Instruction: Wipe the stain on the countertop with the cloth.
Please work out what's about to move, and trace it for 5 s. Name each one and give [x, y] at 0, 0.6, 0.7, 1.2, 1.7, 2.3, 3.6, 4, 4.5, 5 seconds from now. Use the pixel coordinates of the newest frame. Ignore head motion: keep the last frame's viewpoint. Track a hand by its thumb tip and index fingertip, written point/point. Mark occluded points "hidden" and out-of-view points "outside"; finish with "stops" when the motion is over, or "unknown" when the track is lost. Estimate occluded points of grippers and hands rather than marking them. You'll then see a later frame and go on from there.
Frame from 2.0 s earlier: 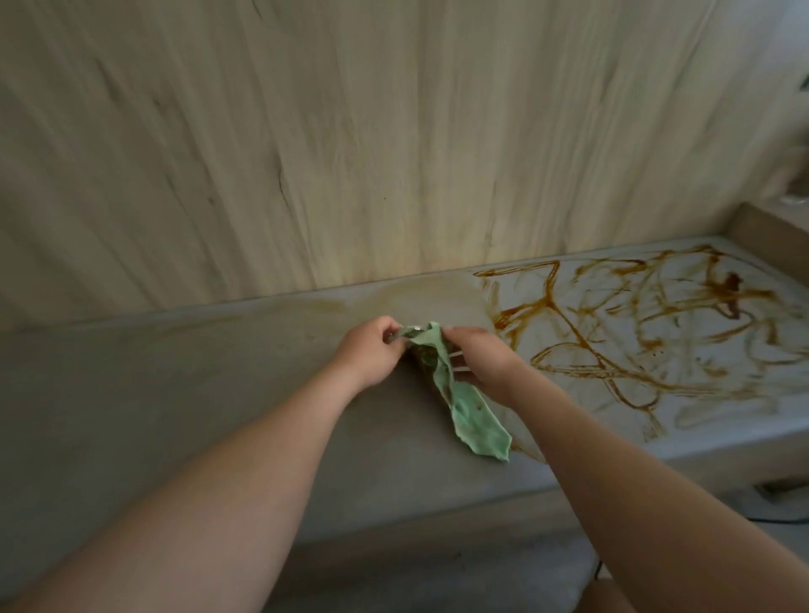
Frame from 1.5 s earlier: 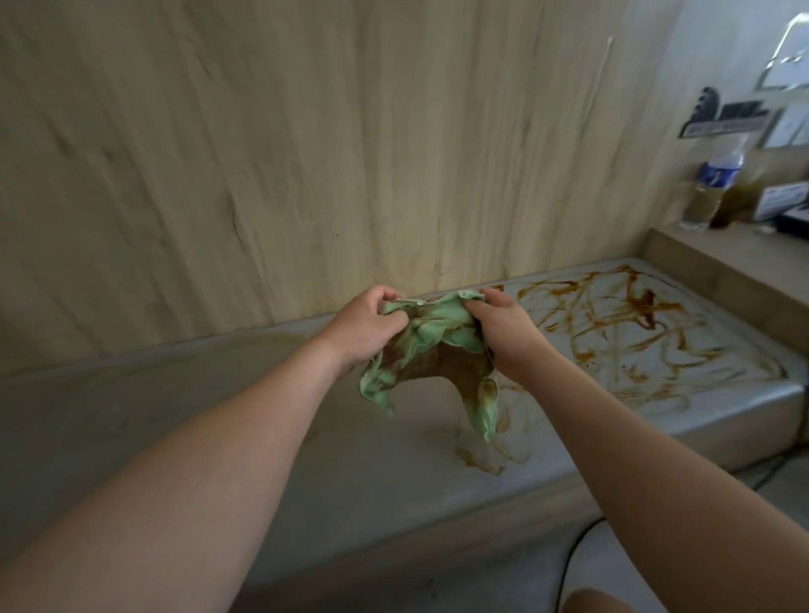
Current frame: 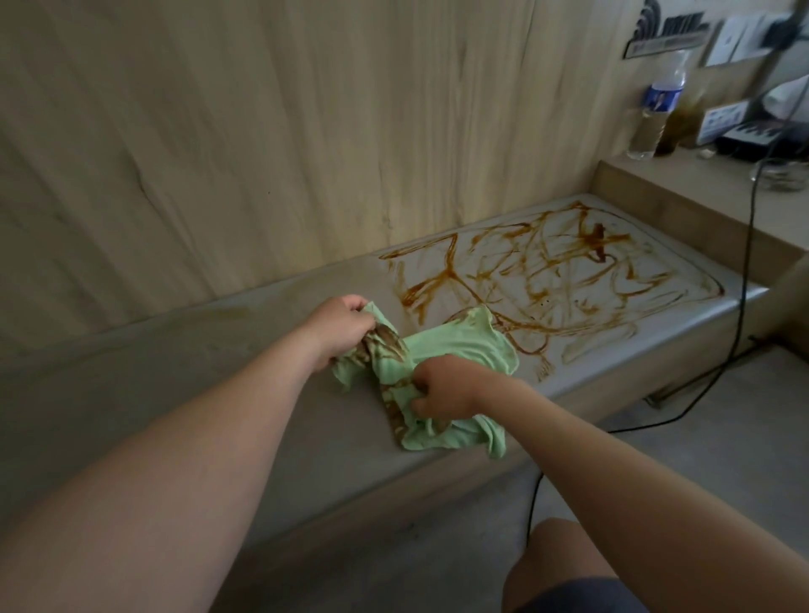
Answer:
green cleaning cloth: [432, 364] [456, 374] [453, 362] [481, 350] [408, 325] [386, 279] [540, 298] [574, 312] [595, 273] [601, 271]
left hand: [370, 323]/[378, 323] [396, 362]/[407, 350] [377, 366]/[394, 370] [359, 348]/[362, 353] [377, 359]/[331, 312] [364, 365]/[330, 306] [369, 366]/[340, 303] [501, 335]/[451, 286] [489, 346]/[447, 286] [484, 342]/[447, 284]
right hand: [411, 408]/[432, 404] [443, 352]/[438, 326] [417, 364]/[410, 337] [467, 346]/[459, 322] [382, 342]/[370, 320] [372, 285]/[361, 270] [514, 291]/[524, 273] [561, 306]/[557, 289] [554, 263]/[565, 252] [576, 260]/[584, 249]

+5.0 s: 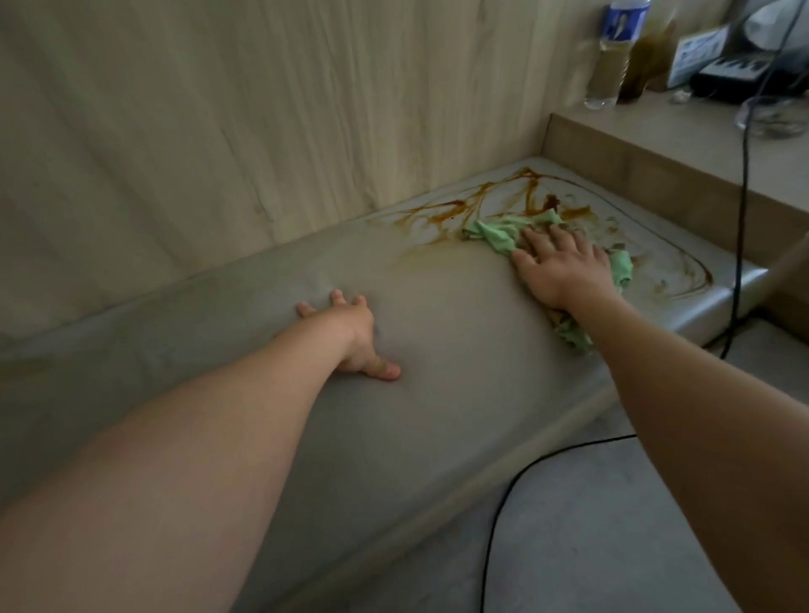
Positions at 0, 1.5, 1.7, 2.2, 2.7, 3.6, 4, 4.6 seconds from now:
green cleaning cloth: [551, 259] [667, 241] [627, 217] [588, 197] [540, 179] [554, 232] [522, 194] [405, 224]
left hand: [396, 372]/[351, 291] [498, 305]/[444, 277] [518, 295]/[446, 286] [542, 287]/[422, 271] unknown
right hand: [517, 248]/[530, 229] [637, 232]/[638, 211] [602, 215]/[598, 195] [577, 199]/[561, 183] [521, 166]/[520, 153] [544, 244]/[510, 233] [499, 192]/[490, 179] [375, 244]/[357, 231]

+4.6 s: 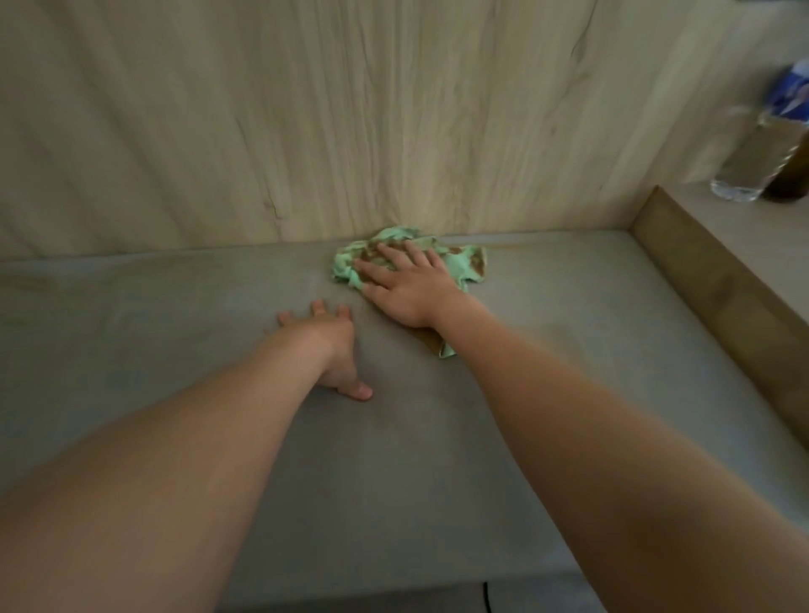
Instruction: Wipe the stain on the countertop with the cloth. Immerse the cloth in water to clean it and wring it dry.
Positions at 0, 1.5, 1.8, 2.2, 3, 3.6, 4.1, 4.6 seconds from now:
green cleaning cloth: [407, 269] [451, 316] [284, 357] [325, 327] outside hidden hidden hidden
left hand: [366, 396]/[339, 300] [266, 360]/[251, 349] [189, 360]/[179, 341] [175, 371]/[184, 340] unknown
right hand: [361, 282]/[356, 259] [392, 312]/[408, 280] [247, 396]/[237, 362] [299, 353]/[313, 314] outside unknown

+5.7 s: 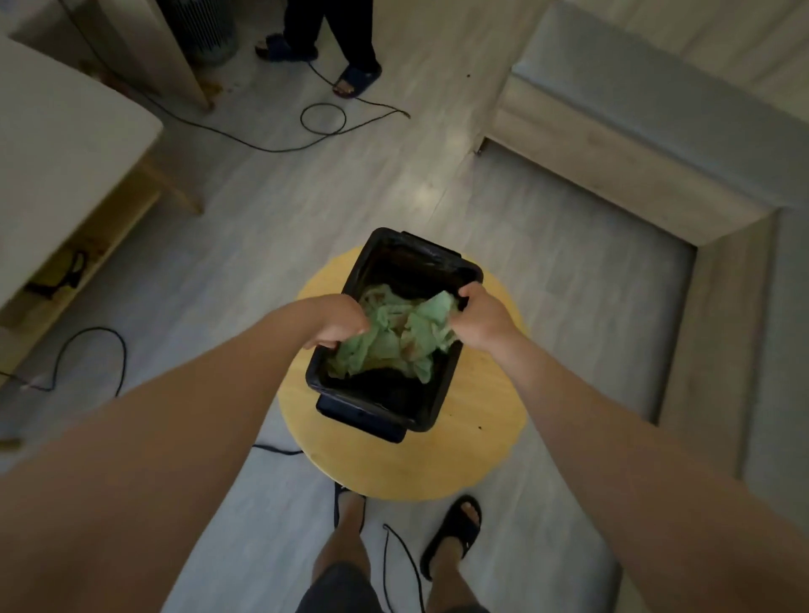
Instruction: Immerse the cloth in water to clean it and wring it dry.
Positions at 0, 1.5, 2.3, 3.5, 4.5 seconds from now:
green cleaning cloth: [394, 334] [383, 344] [376, 346] [384, 325] [386, 330]
left hand: [357, 325]/[365, 328] [377, 317]/[390, 325] [368, 319]/[384, 329] [374, 323]/[390, 325] [375, 321]/[377, 322]
right hand: [452, 310]/[457, 294] [387, 323]/[386, 330] [377, 326]/[374, 335] [375, 310]/[383, 332] [405, 299]/[418, 295]

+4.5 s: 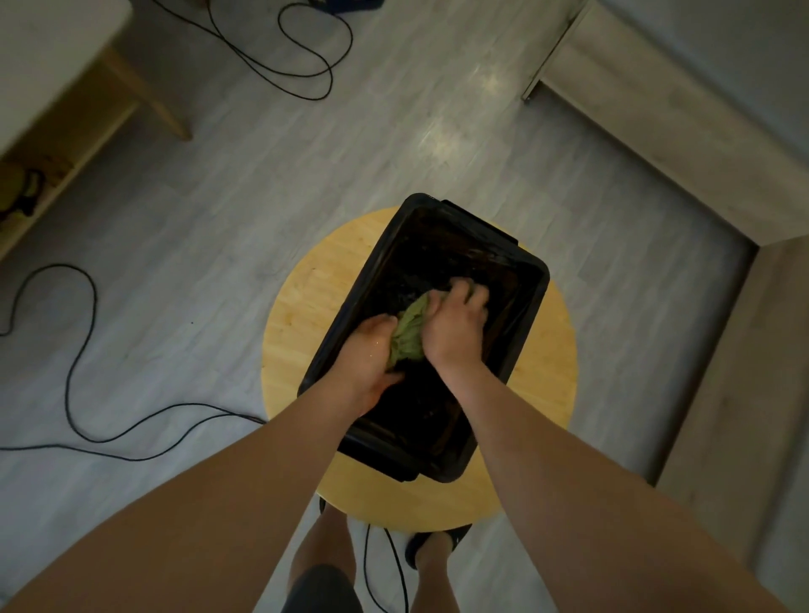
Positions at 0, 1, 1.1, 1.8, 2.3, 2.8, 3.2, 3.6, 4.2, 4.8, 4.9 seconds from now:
green cleaning cloth: [408, 331] [399, 340] [394, 336] [397, 355] [445, 342] [477, 332] [501, 332] [505, 311] [503, 348] [499, 332] [493, 321]
left hand: [396, 322]/[397, 319] [394, 311]/[403, 325] [399, 317]/[421, 335] [389, 314]/[394, 321] [454, 301]/[474, 326] [469, 274]/[499, 311] [509, 240]/[519, 285] [551, 246]/[573, 294] [532, 398]/[551, 382] [474, 327]/[460, 337] [473, 300]/[470, 292]
right hand: [438, 293]/[453, 287] [412, 319]/[409, 328] [397, 317]/[393, 346] [403, 316]/[393, 337] [468, 289]/[433, 313] [516, 259]/[482, 307] [554, 274]/[523, 291] [567, 236]/[503, 260] [526, 370]/[500, 250] [529, 339]/[532, 346] [526, 345]/[530, 353]

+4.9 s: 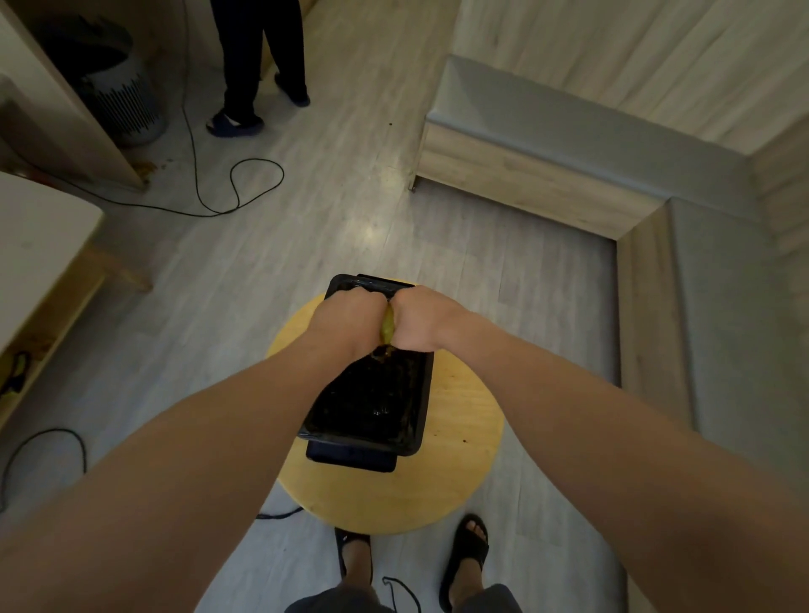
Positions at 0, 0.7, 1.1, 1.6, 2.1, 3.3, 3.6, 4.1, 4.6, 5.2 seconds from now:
left hand: [372, 317]/[371, 315] [411, 331]/[414, 332] [412, 333]/[416, 338] [388, 343]/[375, 333] [389, 348]/[377, 329] [383, 330]/[380, 332] [373, 305]/[374, 301] [390, 358]/[373, 343] [371, 329]/[369, 334] [368, 309]/[370, 311]
right hand: [408, 332]/[409, 334] [403, 313]/[398, 301] [410, 306]/[408, 301] [415, 322]/[423, 316] [402, 329]/[410, 326] [415, 319]/[417, 320] [396, 344]/[404, 335] [395, 344]/[384, 286] [405, 329]/[414, 333] [397, 334]/[409, 339]

